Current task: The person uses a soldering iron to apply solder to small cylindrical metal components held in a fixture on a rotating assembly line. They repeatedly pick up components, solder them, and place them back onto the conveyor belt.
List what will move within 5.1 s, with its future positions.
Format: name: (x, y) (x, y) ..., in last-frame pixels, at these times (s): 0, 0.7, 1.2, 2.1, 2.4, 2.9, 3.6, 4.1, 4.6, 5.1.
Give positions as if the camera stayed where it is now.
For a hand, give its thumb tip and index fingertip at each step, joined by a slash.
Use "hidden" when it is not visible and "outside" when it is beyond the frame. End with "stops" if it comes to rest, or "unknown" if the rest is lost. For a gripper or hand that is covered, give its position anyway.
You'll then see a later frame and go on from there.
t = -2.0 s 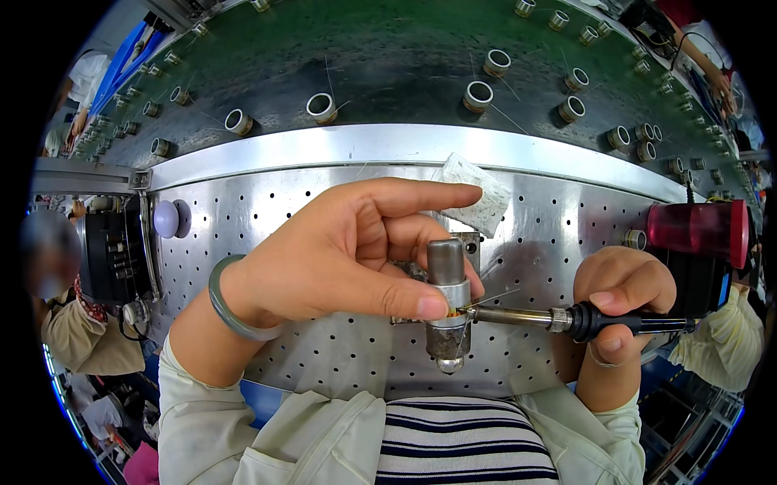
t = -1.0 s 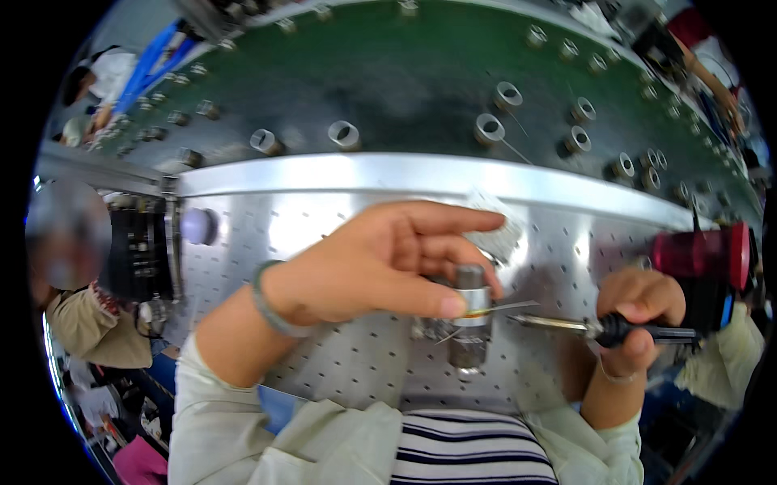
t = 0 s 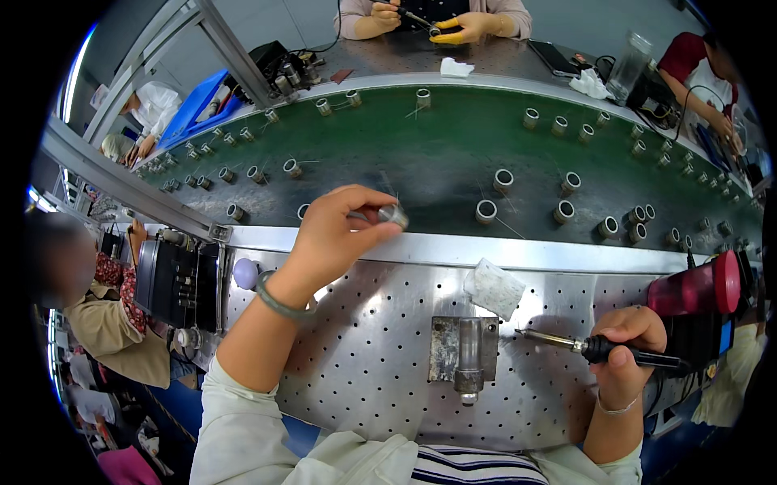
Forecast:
black-handled soldering iron: (594, 348) (578, 368) (578, 370) (572, 368) (574, 366) (572, 368) (578, 367) (583, 362) (577, 363) (573, 370)
metal ring with wire leads: (391, 217) (477, 351) (479, 345) (479, 341) stops
left hand: (392, 229)/(390, 203) (464, 356)/(500, 295) (470, 357)/(506, 322) (468, 363)/(472, 345) (465, 365)/(472, 349) (477, 353)/(509, 307) (480, 357)/(510, 286) (467, 354)/(502, 286) stops
right hand: (613, 355)/(614, 335) (587, 374)/(597, 352) (588, 380)/(596, 353) (580, 382)/(590, 350) (579, 385)/(591, 349) (572, 387)/(587, 351) (578, 389)/(593, 350) (593, 379)/(601, 345) (584, 378)/(593, 344) (574, 390)/(586, 354)

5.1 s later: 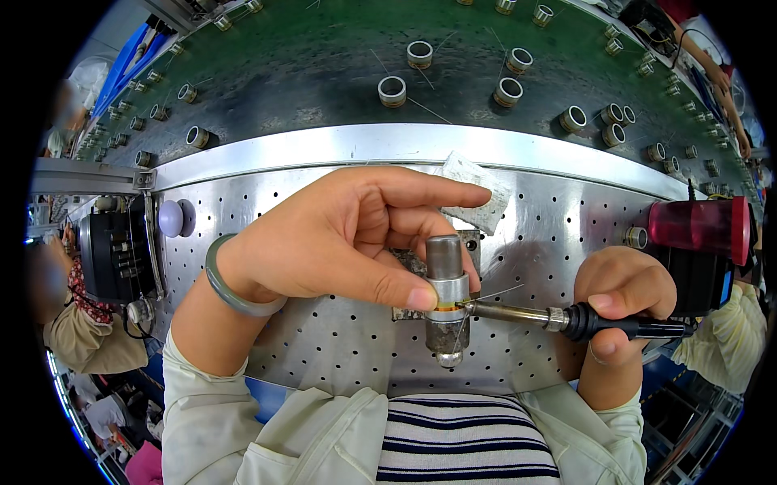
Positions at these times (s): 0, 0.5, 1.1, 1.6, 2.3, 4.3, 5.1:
black-handled soldering iron: (578, 321) (579, 319) (611, 305) (602, 303) (602, 321) (575, 323) (575, 319)
metal ring with wire leads: (448, 296) (445, 295) (385, 131) (267, 97) (198, 86) stops
metal ring with wire leads: (419, 55) (419, 55) (419, 55) (419, 55) (437, 250) (444, 298) (444, 294)
left hand: (430, 301)/(477, 194) (433, 305)/(472, 195) (373, 141)/(386, 77) (292, 59)/(286, 27) (415, 244)/(444, 213) (415, 325)/(425, 299) (428, 300)/(482, 233)
right hand: (577, 346)/(597, 303) (578, 348)/(601, 297) (638, 327)/(638, 283) (621, 322)/(626, 283) (614, 338)/(626, 301) (572, 353)/(597, 304) (573, 346)/(596, 301)

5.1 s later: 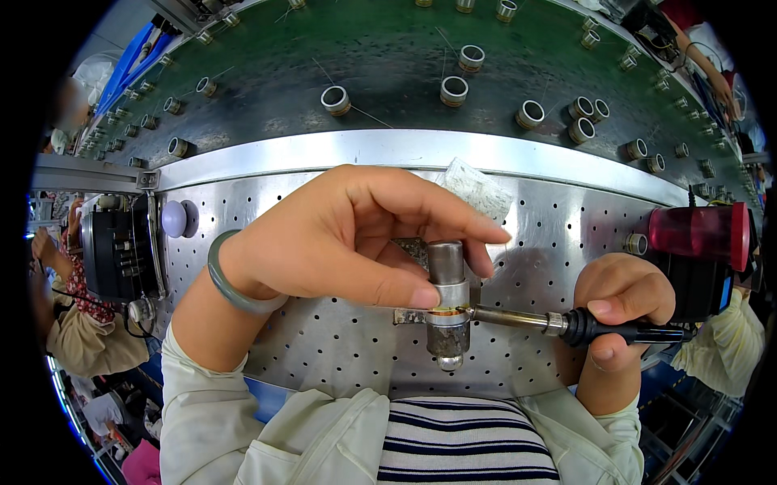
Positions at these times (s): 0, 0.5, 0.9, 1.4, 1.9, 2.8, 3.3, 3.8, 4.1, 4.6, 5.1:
black-handled soldering iron: (575, 326) (578, 327) (593, 320) (589, 336) (596, 319) (594, 323) (589, 324) (615, 320) (592, 323) (605, 322) (612, 318)
metal ring with wire leads: (449, 302) (453, 300) (456, 300) (462, 299) (468, 300) (479, 301) (473, 301) (344, 89) (200, 82) stops
metal ring with wire leads: (453, 91) (453, 91) (453, 91) (453, 91) (453, 91) (453, 91) (453, 91) (453, 91) (453, 91) (453, 91) (382, 75)
left hand: (432, 307)/(485, 242) (445, 313)/(497, 213) (446, 316)/(499, 208) (453, 306)/(491, 209) (457, 308)/(497, 210) (465, 313)/(504, 209) (467, 312)/(501, 207) (336, 107)/(345, 60) (219, 81)/(209, 68) (272, 135)/(270, 105) (395, 109)/(375, 87)
right hand: (573, 352)/(596, 308) (577, 355)/(599, 306) (601, 345)/(614, 300) (589, 363)/(609, 317) (603, 344)/(617, 299) (590, 348)/(614, 303) (590, 348)/(611, 303) (632, 336)/(633, 298) (613, 336)/(618, 299) (623, 340)/(629, 300) (627, 333)/(635, 299)

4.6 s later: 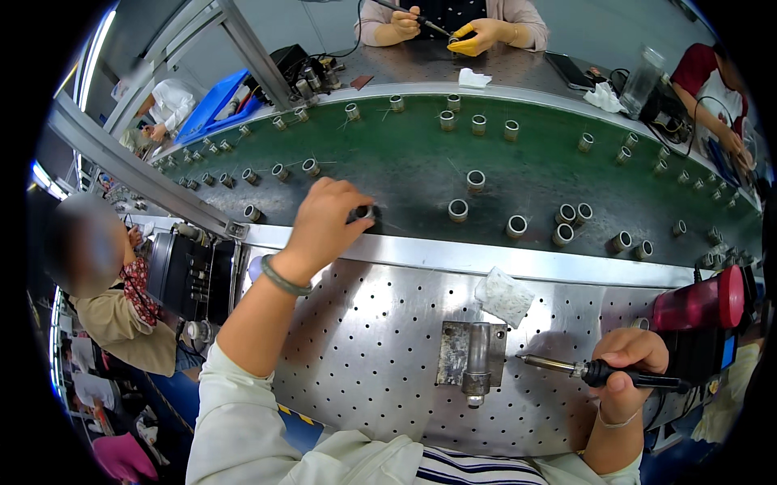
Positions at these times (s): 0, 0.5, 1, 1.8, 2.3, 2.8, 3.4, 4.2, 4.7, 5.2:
black-handled soldering iron: (594, 372) (599, 369) (592, 368) (575, 376) (574, 378) (581, 378) (576, 379) (595, 372) (582, 370) (582, 371)
metal ring with wire leads: (458, 210) (448, 208) (477, 343) (486, 355) (489, 355) (489, 355) (492, 354) stops
left hand: (364, 226)/(366, 202) (460, 224)/(447, 204) (466, 342)/(507, 291) (473, 364)/(480, 343) (475, 371)/(478, 352) (473, 374)/(473, 357) (474, 367)/(491, 343) (486, 361)/(520, 292) (488, 366)/(514, 298) (488, 365)/(515, 298)
right hand: (607, 382)/(614, 357) (609, 377)/(618, 355) (602, 380)/(611, 355) (577, 388)/(590, 357) (577, 391)/(589, 358) (577, 398)/(591, 363) (572, 397)/(590, 364) (604, 386)/(611, 355) (588, 388)/(599, 352) (590, 383)/(600, 354)

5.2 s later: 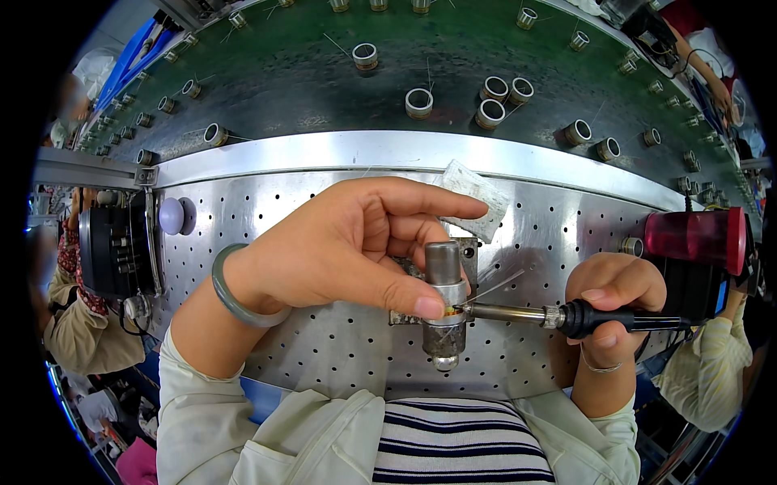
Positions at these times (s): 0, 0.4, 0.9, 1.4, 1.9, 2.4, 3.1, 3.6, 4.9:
black-handled soldering iron: (574, 319) (576, 320) (581, 321) (567, 325) (595, 276) (570, 236) (591, 223) (610, 242) (603, 207)
metal ring with wire leads: (447, 301) (447, 301) (444, 301) (439, 301) (263, 73) (195, 90) stops
metal ring with wire leads: (364, 57) (364, 57) (364, 57) (364, 57) (364, 57) (364, 57) (418, 258) (423, 306) (423, 306)
left hand: (437, 314)/(470, 207) (438, 313)/(470, 208) (441, 311)/(471, 207) (430, 313)/(469, 207) (277, 88)/(276, 59) (316, 78)/(318, 39) (406, 242)/(428, 225) (252, 140)/(286, 156) (331, 240)/(374, 244)
right hand: (585, 338)/(598, 295) (583, 341)/(597, 298) (584, 345)/(598, 299) (575, 345)/(591, 302) (624, 280)/(612, 262) (589, 228)/(588, 231) (611, 214)/(609, 224) (626, 241)/(627, 240) (619, 204)/(618, 210)

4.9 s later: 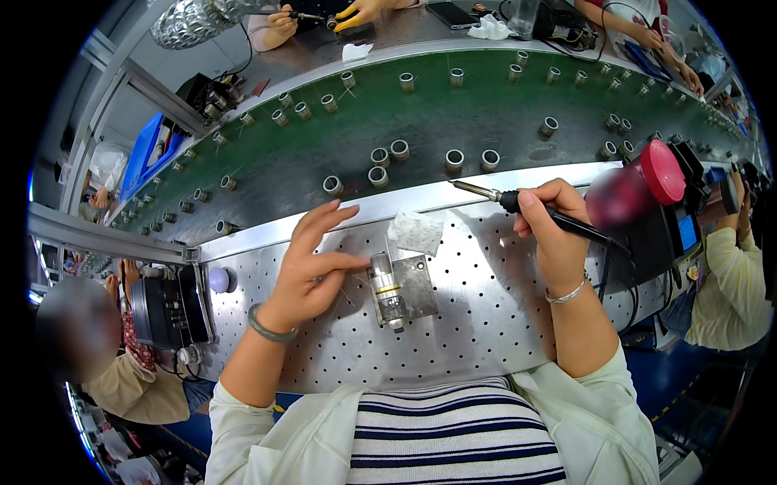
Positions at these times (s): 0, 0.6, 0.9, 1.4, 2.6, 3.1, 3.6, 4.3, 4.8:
left hand: (339, 272)/(365, 268) (386, 357)/(423, 340) (490, 353)/(481, 296) (459, 382)/(454, 323) (307, 320)/(314, 299) (345, 349)/(332, 300) (367, 343)/(339, 288) (325, 285)/(299, 233) (256, 217)/(257, 203)

